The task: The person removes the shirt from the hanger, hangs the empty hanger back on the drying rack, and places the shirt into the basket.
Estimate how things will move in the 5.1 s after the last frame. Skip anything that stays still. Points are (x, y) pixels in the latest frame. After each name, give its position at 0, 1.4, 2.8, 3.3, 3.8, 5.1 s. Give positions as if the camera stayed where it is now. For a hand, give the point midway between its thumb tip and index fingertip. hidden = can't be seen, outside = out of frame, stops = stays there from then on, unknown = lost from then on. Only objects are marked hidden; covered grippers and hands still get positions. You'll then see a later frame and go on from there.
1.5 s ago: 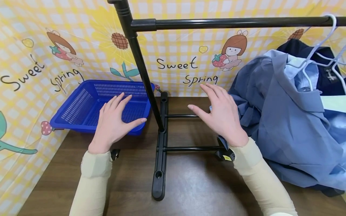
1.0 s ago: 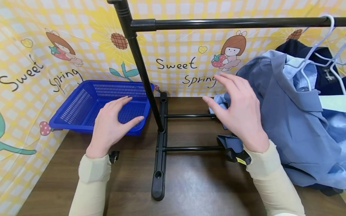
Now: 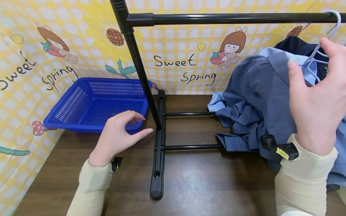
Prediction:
slate-blue shirt: (273, 111) (270, 101) (227, 123) (217, 137) (215, 139) (218, 145)
light blue wire hanger: (312, 59) (321, 49) (241, 94) (216, 113) (212, 117) (200, 117)
left hand: (142, 127) (163, 133) (151, 119) (162, 122) (170, 123) (176, 123)
right hand: (302, 51) (324, 39) (239, 85) (213, 109) (207, 114) (210, 115)

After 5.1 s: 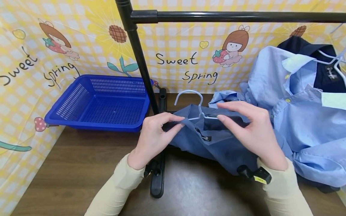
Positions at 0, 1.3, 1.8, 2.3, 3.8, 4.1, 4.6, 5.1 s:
slate-blue shirt: (219, 144) (216, 142) (211, 140) (189, 136) (187, 141) (186, 139) stops
light blue wire hanger: (202, 116) (197, 113) (194, 108) (168, 99) (161, 104) (160, 99) (155, 100) (153, 99)
left hand: (178, 122) (185, 116) (179, 110) (154, 101) (150, 106) (149, 102) (145, 102) (145, 103)
right hand: (212, 114) (219, 123) (227, 120) (221, 120) (216, 134) (217, 138) (218, 140) (220, 140)

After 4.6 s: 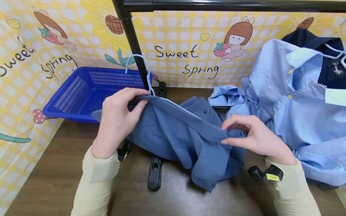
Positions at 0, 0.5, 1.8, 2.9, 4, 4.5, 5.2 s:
slate-blue shirt: (181, 135) (181, 135) (181, 134) (180, 132) (176, 132) (185, 142) (186, 147)
light blue wire hanger: (152, 94) (150, 94) (148, 91) (151, 91) (149, 86) (174, 102) (184, 109)
left hand: (142, 96) (141, 97) (141, 94) (144, 93) (142, 89) (163, 105) (175, 115)
right hand: (216, 137) (218, 136) (217, 136) (220, 132) (209, 131) (198, 112) (179, 107)

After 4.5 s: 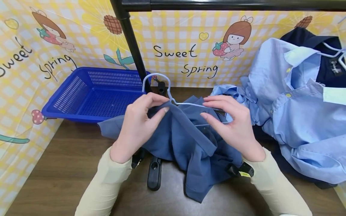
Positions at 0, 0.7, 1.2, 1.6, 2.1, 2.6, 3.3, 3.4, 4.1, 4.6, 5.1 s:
slate-blue shirt: (184, 141) (185, 147) (185, 149) (188, 146) (191, 146) stops
light blue wire hanger: (173, 102) (183, 109) (189, 112) (199, 113) (218, 108) (233, 106) (261, 91) (259, 92) (258, 88) (283, 67) (320, 36)
left hand: (162, 105) (174, 115) (175, 118) (172, 121) (167, 121) (163, 122) (166, 102) (168, 92) (181, 19) (182, 2) outside
right hand: (197, 111) (178, 106) (182, 106) (193, 107) (210, 101) (228, 97) (257, 80) (257, 81) (256, 76) (284, 56) (329, 22)

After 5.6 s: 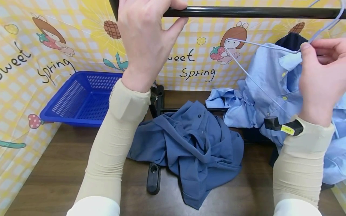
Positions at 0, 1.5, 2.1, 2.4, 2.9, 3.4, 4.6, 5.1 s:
slate-blue shirt: (190, 147) (190, 147) (190, 147) (190, 147) (190, 147) (189, 143) (165, 131) (62, 73)
left hand: (180, 3) (179, 4) (183, 71) (180, 103) (181, 142) (174, 144) (147, 117) unknown
right hand: (304, 42) (266, 59) (222, 90) (210, 109) (195, 147) (189, 137) (166, 123) (84, 80)

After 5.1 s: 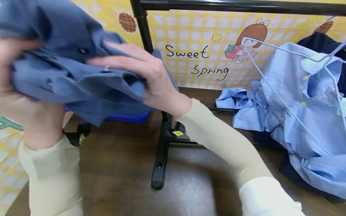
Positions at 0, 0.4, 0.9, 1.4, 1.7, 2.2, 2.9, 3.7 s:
slate-blue shirt: (78, 66) (69, 54) (112, 90) (120, 94) (119, 98) (122, 100) stops
right hand: (97, 74) (86, 57) (121, 90) (125, 104) (126, 108) (122, 101) (148, 102) (180, 96)

